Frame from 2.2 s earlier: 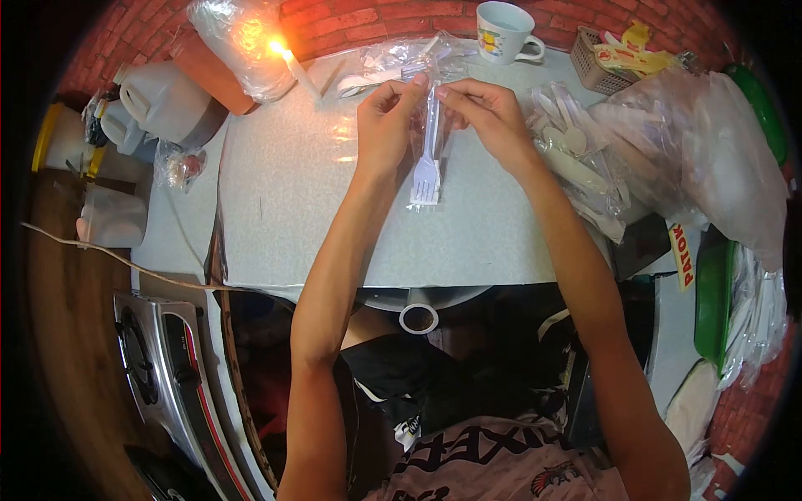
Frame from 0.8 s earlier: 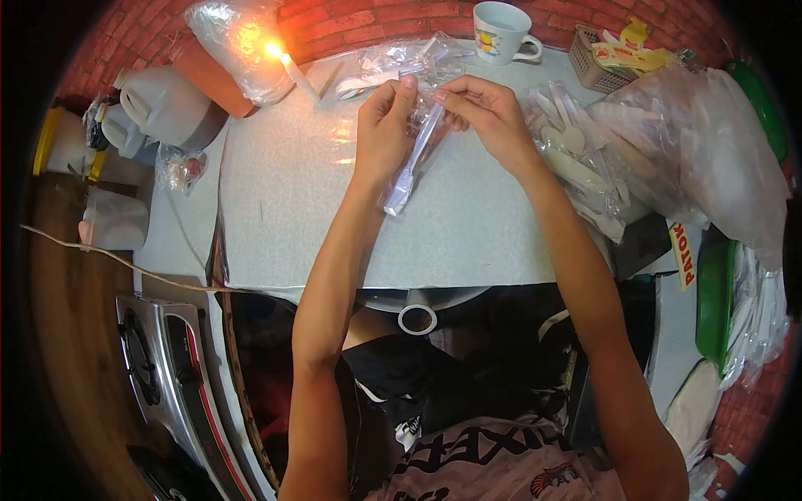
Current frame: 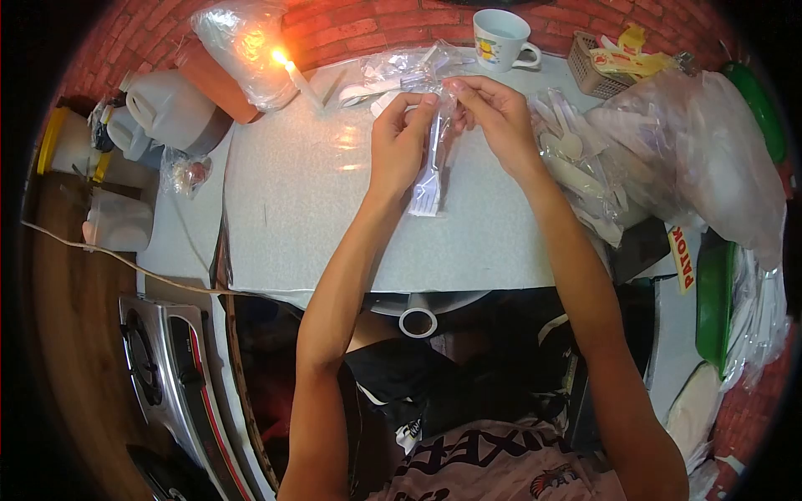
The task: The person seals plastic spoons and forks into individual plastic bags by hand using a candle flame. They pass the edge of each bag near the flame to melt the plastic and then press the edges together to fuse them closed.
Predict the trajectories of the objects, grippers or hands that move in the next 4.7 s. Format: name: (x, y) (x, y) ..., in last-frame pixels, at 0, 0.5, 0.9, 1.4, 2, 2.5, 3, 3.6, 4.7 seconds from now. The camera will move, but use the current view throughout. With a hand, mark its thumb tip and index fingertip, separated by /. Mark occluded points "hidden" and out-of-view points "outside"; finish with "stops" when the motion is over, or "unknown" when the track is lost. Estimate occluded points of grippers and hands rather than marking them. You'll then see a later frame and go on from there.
clear bag of white plastic cutlery: (435, 153) (431, 148) (355, 130) (339, 122) (336, 116) (329, 99) (322, 106) stops
left hand: (432, 98)/(437, 106) (417, 95)/(425, 106) (321, 85)/(335, 98) (291, 93)/(307, 92) (296, 85)/(319, 82) (314, 80)/(335, 74) (303, 83)/(323, 78) (292, 89)/(311, 84) (304, 81)/(322, 77)
right hand: (454, 91)/(445, 86) (438, 101)/(431, 93) (357, 138)/(351, 132) (355, 148)/(354, 143) (351, 137)/(348, 134) (345, 134)/(335, 123) (340, 143)/(328, 119) (340, 141)/(329, 114) (342, 147)/(336, 117)

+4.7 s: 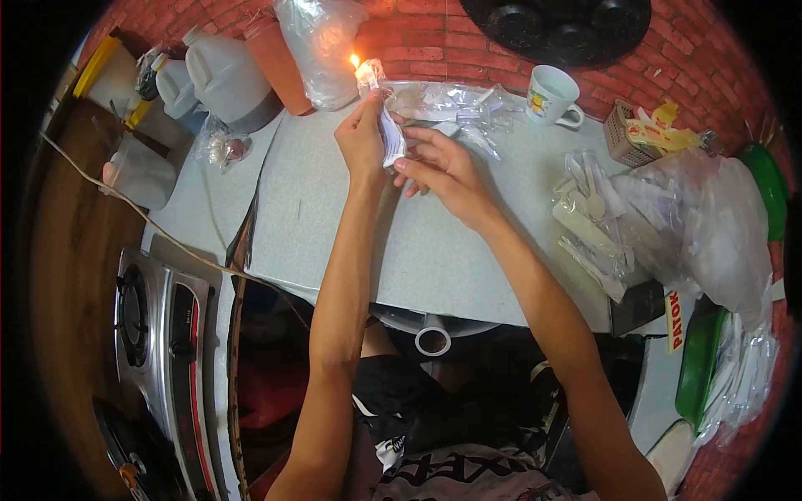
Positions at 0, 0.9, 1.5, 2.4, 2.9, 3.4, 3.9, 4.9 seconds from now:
clear bag of white plastic cutlery: (385, 121) (403, 121) (471, 145) (470, 150) (454, 158) (454, 158) (454, 154) (466, 115)
left hand: (374, 92)/(390, 93) (396, 91)/(410, 95) (475, 137)/(478, 139) (479, 146)/(476, 155) (466, 157)/(460, 167) (463, 162)/(461, 169) (460, 150)/(456, 165) (422, 140)/(451, 108)
right hand: (401, 165)/(398, 135) (435, 135)/(428, 123) (509, 105)/(495, 95) (515, 101)/(500, 98) (487, 119)/(475, 121) (495, 114)/(484, 114) (496, 109)/(484, 128) (532, 108)/(521, 103)

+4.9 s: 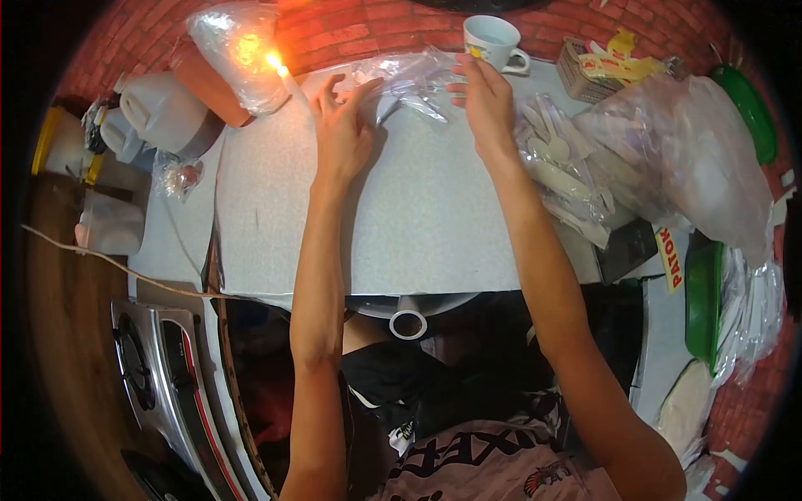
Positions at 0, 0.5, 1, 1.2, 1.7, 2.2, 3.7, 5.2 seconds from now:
clear bag of white plastic cutlery: (399, 84) (407, 68) hidden hidden hidden hidden hidden hidden
clear bag of white plastic cutlery: hidden hidden (541, 125) (474, 89) (391, 111) (407, 131) (396, 147) (405, 162)
left hand: (359, 120)/(380, 81) (389, 100)/(388, 83) (391, 111)/(407, 110) (371, 111)/(409, 106) (394, 105)/(390, 82) (415, 134)/(416, 102) (381, 88)/(431, 116) (400, 99)/(403, 114)
right hand: (467, 61)/(455, 59) (472, 84)/(470, 81) (556, 126)/(565, 118) (513, 99)/(509, 90) (424, 117)/(416, 107) (445, 98)/(436, 107) (409, 134)/(413, 117) (425, 114)/(426, 114)

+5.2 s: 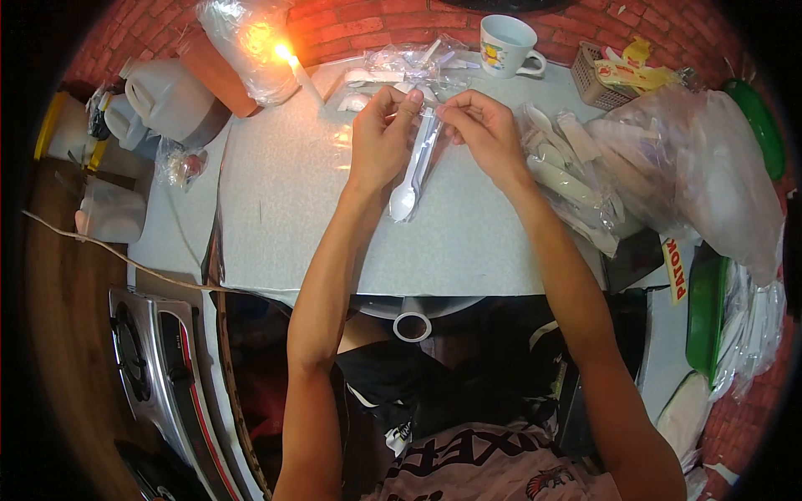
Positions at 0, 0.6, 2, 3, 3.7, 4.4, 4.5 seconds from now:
clear bag of white plastic cutlery: (416, 160) (413, 165) (410, 145) (344, 110) (333, 112) (328, 101) (329, 101)
left hand: (414, 95)/(416, 110) (424, 101)/(424, 116) (419, 99)/(419, 97) (332, 80)/(354, 82) (320, 75)/(354, 81) (314, 79)/(344, 86) (318, 78)/(347, 86)
right hand: (439, 111)/(440, 112) (438, 109)/(432, 120) (442, 98)/(431, 115) (339, 111)/(335, 118) (335, 136)/(340, 148) (352, 112)/(351, 151) (361, 109)/(356, 156)

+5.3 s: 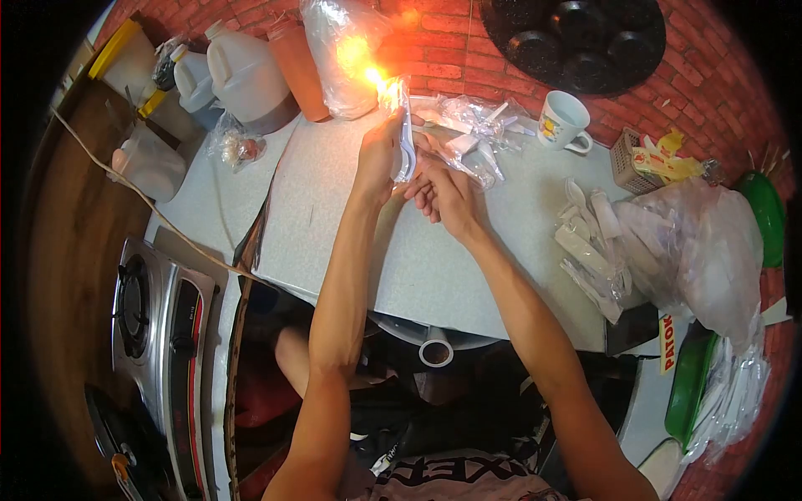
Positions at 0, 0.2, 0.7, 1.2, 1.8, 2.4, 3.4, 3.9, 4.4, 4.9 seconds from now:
clear bag of white plastic cutlery: (402, 132) (400, 131) (394, 130) (387, 128) (365, 128) (378, 133) (463, 156) (459, 158) (453, 163) (438, 187)
left hand: (395, 109)/(420, 122) (394, 108)/(418, 121) (386, 107)/(410, 119) (377, 108)/(400, 117) (351, 108)/(376, 112) (370, 108)/(391, 115) (466, 146)/(477, 170) (464, 147)/(470, 171) (465, 154)/(468, 175) (449, 140)/(452, 148)
right hand: (428, 156)/(413, 192) (424, 160)/(413, 175) (425, 160)/(412, 194) (425, 164)/(412, 197) (425, 164)/(411, 198) (425, 167)/(414, 196) (502, 117)/(485, 126) (497, 116)/(482, 125) (488, 127)/(478, 133) (466, 143)/(460, 132)

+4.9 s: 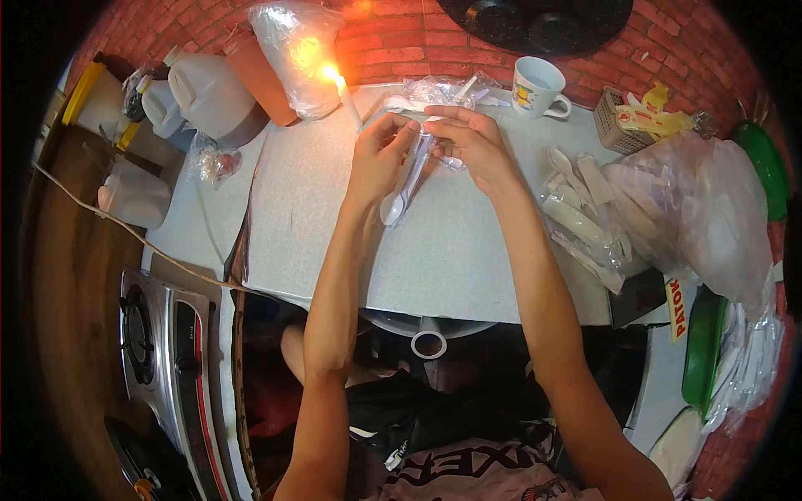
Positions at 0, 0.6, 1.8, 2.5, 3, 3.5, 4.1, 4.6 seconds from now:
clear bag of white plastic cutlery: (410, 173) (407, 190) (404, 190) (403, 188) (403, 187) (410, 178) (411, 176) (416, 169)
left hand: (415, 123)/(419, 130) (409, 134)/(410, 148) (408, 134)/(407, 120) (411, 135)/(408, 121) (411, 135)/(409, 117) (420, 136)/(422, 141) (422, 136)/(424, 141) (426, 146)/(425, 152)
right hand: (432, 124)/(425, 113) (421, 138)/(414, 126) (419, 134)/(413, 121) (420, 137)/(414, 119) (419, 134)/(415, 118) (431, 120)/(425, 109) (427, 124)/(424, 130) (438, 111)/(434, 121)

